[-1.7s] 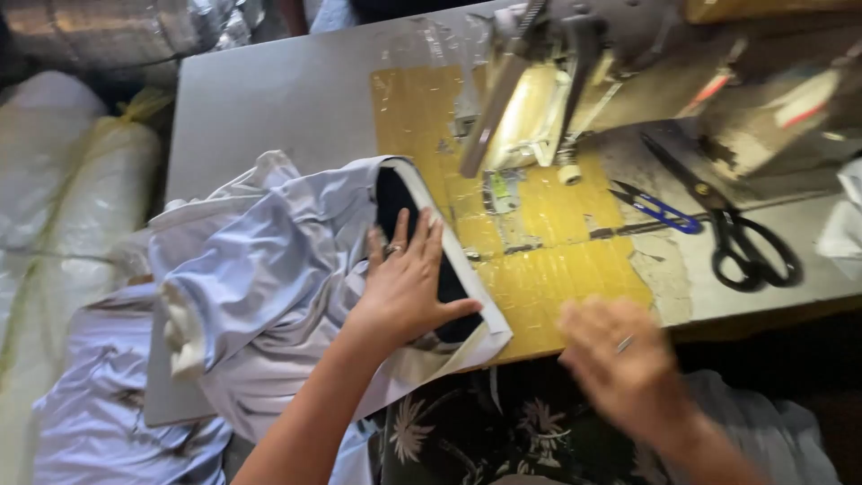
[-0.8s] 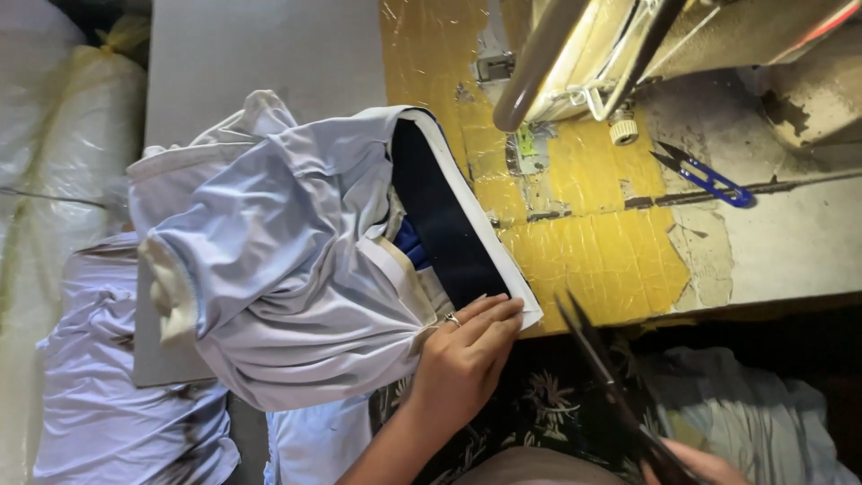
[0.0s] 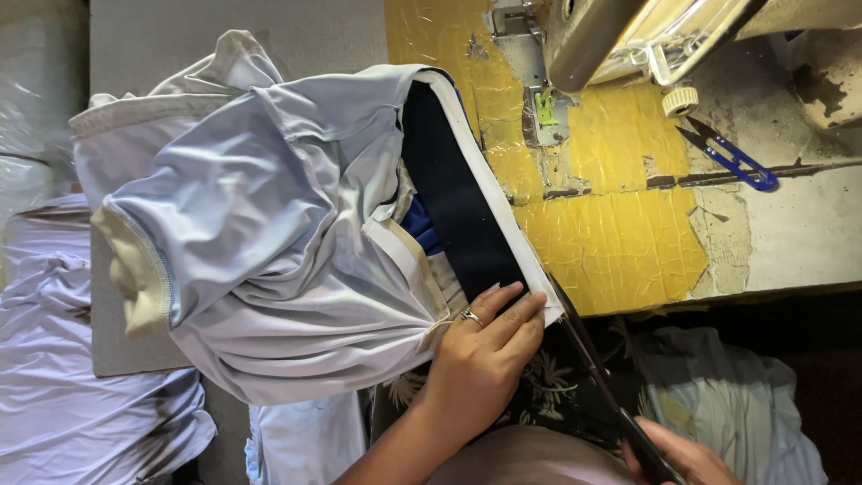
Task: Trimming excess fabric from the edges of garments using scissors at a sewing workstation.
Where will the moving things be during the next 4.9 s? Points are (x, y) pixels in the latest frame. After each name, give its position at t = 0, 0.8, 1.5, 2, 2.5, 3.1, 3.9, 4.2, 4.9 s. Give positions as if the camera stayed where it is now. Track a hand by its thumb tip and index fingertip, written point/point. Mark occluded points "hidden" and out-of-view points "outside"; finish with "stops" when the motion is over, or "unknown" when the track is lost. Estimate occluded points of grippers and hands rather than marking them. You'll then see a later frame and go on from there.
white polo shirt with dark collar: (307, 232) (302, 228) (311, 234) (312, 233) (323, 241) (327, 237) (336, 244) (337, 249) (337, 251)
left hand: (521, 326)/(542, 318) (525, 330)/(540, 323) (540, 347)/(550, 339) (545, 350)/(553, 342) (550, 365)/(560, 356) (559, 360)/(563, 339) (531, 334)/(547, 324) (529, 352)/(552, 337) (531, 355)/(556, 340)
right hand: (627, 452)/(638, 469) (642, 475)/outside (639, 463)/(615, 467) (639, 481)/outside (633, 471)/(627, 482) (609, 460)/(627, 477) (641, 477)/(621, 481) (623, 464)/(612, 471) (615, 462)/outside

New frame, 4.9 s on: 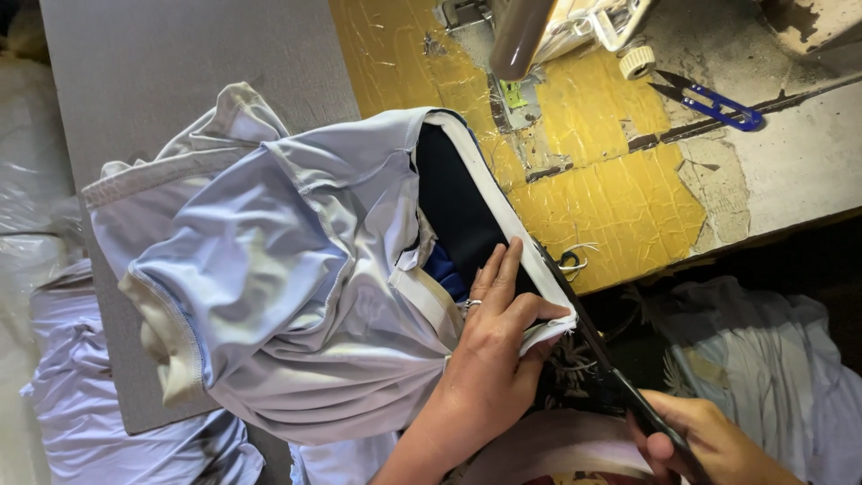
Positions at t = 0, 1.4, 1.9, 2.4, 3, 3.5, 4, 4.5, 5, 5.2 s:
white polo shirt with dark collar: (329, 272) (352, 277) (356, 278) (362, 278) (347, 264) (342, 267) (339, 264) (340, 264) (344, 256) (328, 243)
large black scissors: (609, 368) (598, 358) (595, 347) (585, 336) (666, 355) (642, 371) (635, 373) (630, 372) (644, 373) (646, 360)
left hand: (539, 340)/(559, 321) (553, 372)/(576, 352) (560, 374)/(577, 354) (557, 379)/(580, 362) (540, 320)/(565, 293) (539, 326)/(575, 308) (538, 326)/(572, 311) (532, 338)/(572, 314) (547, 305)/(571, 282) (570, 278)/(556, 245)
right hand: (644, 431)/(659, 452) (604, 404)/(629, 431) (605, 398)/(624, 423) (599, 382)/(613, 413) (727, 439)/(700, 460) (711, 446)/(695, 459) (703, 444)/(673, 456) (706, 442)/(653, 438) (696, 457)/(696, 466) (663, 433)/(692, 463)

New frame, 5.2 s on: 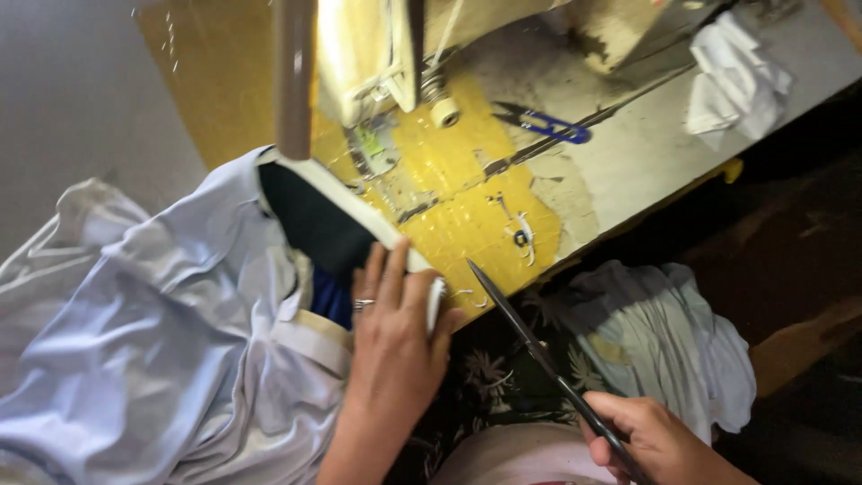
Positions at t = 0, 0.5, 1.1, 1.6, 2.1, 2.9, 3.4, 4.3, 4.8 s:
white polo shirt with dark collar: (189, 337) (196, 356) (205, 352) (211, 344) (211, 342) (212, 337) (212, 336) (210, 345) (220, 349)
large black scissors: (550, 366) (566, 373) (543, 373) (528, 360) (532, 359) (537, 367) (537, 366) (541, 383) (542, 377)
left hand: (457, 311)/(437, 282) (452, 337)/(449, 324) (454, 347)/(457, 342) (446, 370)/(463, 346) (454, 357)/(466, 345) (447, 366)/(467, 349) (445, 374)/(470, 352) (446, 336)/(454, 330) (450, 361)/(464, 343)
right hand: (575, 434)/(603, 457) (634, 456)/(607, 454) (609, 433)/(604, 448) (583, 420)/(590, 426) (569, 426)/(594, 434) (577, 441)/(591, 433) (560, 439)/(583, 439) (626, 434)/(609, 455) (584, 433)/(597, 436)

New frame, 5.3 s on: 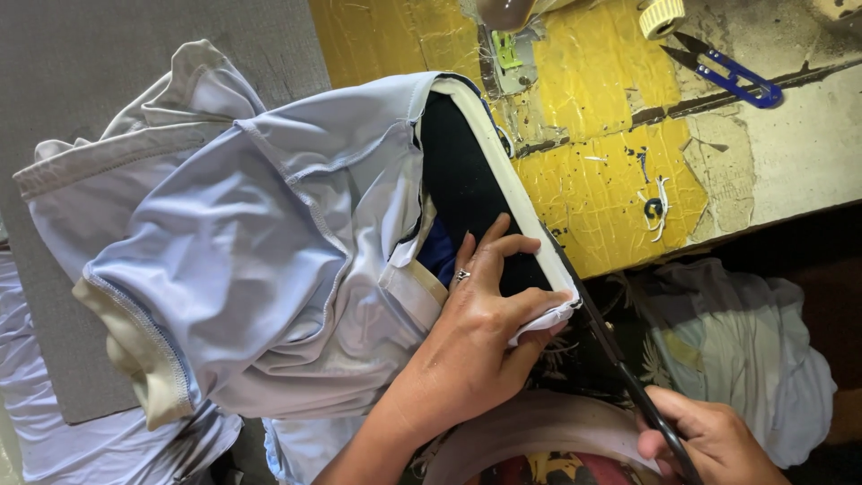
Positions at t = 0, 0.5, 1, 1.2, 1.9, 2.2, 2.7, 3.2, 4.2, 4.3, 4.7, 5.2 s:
white polo shirt with dark collar: (304, 248) (318, 255) (321, 255) (322, 255) (323, 250) (323, 252) (323, 263) (323, 265) (324, 266) (324, 268) (336, 266) (340, 269)
large black scissors: (620, 361) (607, 345) (612, 351) (611, 349) (607, 351) (622, 361) (612, 347) (610, 340) (607, 342) (606, 344) (589, 330) (584, 332)
left hand: (541, 327)/(568, 307) (557, 347)/(580, 327) (565, 350)/(584, 327) (559, 352)/(583, 328) (538, 317)/(545, 248) (534, 277)/(530, 277) (539, 340)/(555, 332) (537, 365)/(552, 369) (536, 369)/(551, 370) (537, 374)/(550, 372) (534, 384)/(552, 383) (536, 384)/(552, 383)
right hand: (646, 438)/(665, 449) (644, 422)/(649, 431) (633, 412)/(642, 427) (638, 422)/(650, 432) (618, 419)/(636, 441) (657, 432)/(651, 452) (678, 427)/(634, 430) (664, 417)/(639, 422) (615, 411)/(634, 435) (606, 411)/(639, 436) (594, 379)/(610, 412) (578, 396)/(608, 417)

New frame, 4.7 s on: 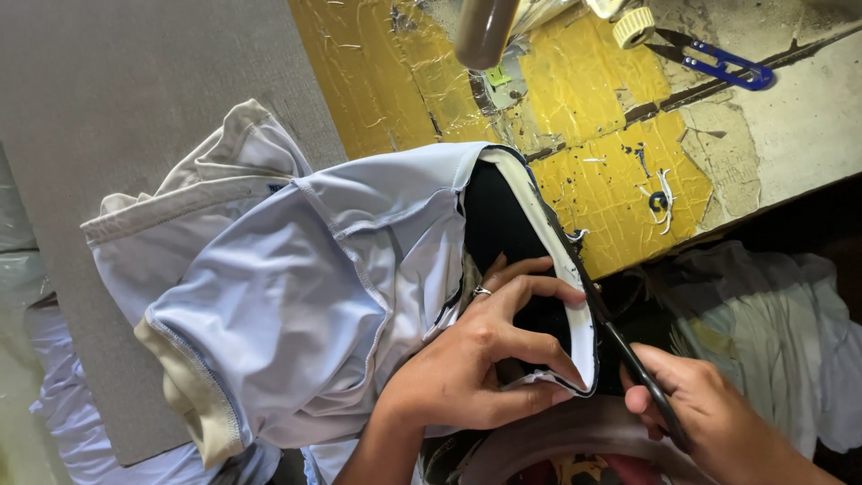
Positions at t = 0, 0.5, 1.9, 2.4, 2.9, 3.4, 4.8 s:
white polo shirt with dark collar: (353, 296) (357, 299) (363, 300) (368, 299) (363, 299) (365, 297) (262, 271)
large black scissors: (610, 330) (608, 333) (594, 314) (599, 314) (586, 290) (584, 282) (844, 36)
left hand: (557, 392)/(574, 390) (559, 392)/(575, 389) (560, 409)/(572, 402) (562, 407)/(568, 402) (557, 408)/(569, 401) (553, 404)/(565, 398) (303, 189)/(276, 178)
right hand: (621, 380)/(642, 412) (606, 398)/(641, 417) (603, 370)/(603, 389) (607, 373)/(605, 389) (586, 347)/(592, 362) (590, 337)/(604, 363) (517, 371)/(493, 313)

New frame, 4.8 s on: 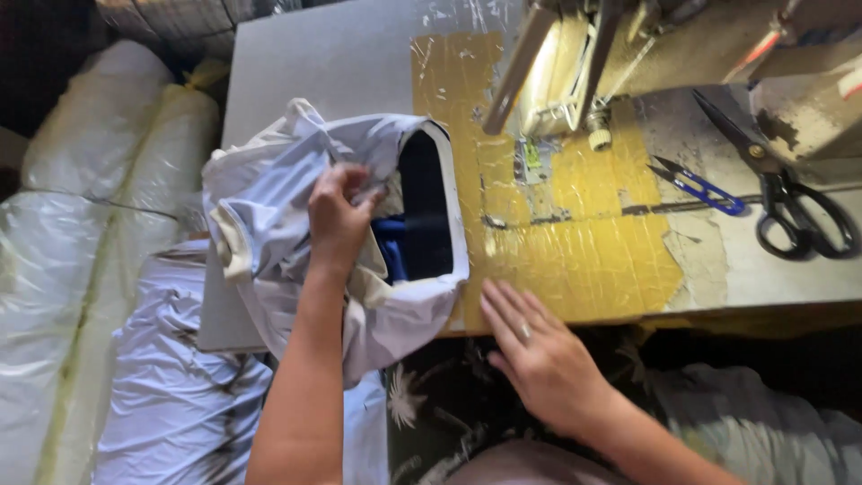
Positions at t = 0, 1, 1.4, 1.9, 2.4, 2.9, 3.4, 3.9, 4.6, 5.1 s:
white polo shirt with dark collar: (337, 240) (252, 357) (374, 271) (355, 264) (357, 259) (361, 255) (361, 252) (363, 250) (373, 252) (378, 245)
large black scissors: (777, 183) (777, 183) (777, 183) (767, 177) (674, 270) (569, 376) (569, 379) (575, 397) (563, 385) (561, 387)
left hand: (382, 195)/(369, 182) (160, 111)/(170, 68) (439, 158)/(454, 120) (522, 351)/(494, 283) (482, 325)/(492, 304) (505, 328)/(516, 315) (508, 328)/(518, 316) (509, 328)/(518, 318) (511, 342)/(520, 331) (517, 356)/(526, 305)
right hand: (488, 353)/(481, 301) (387, 411)/(366, 363) (529, 359)/(517, 316) (769, 235)/(789, 209) unknown

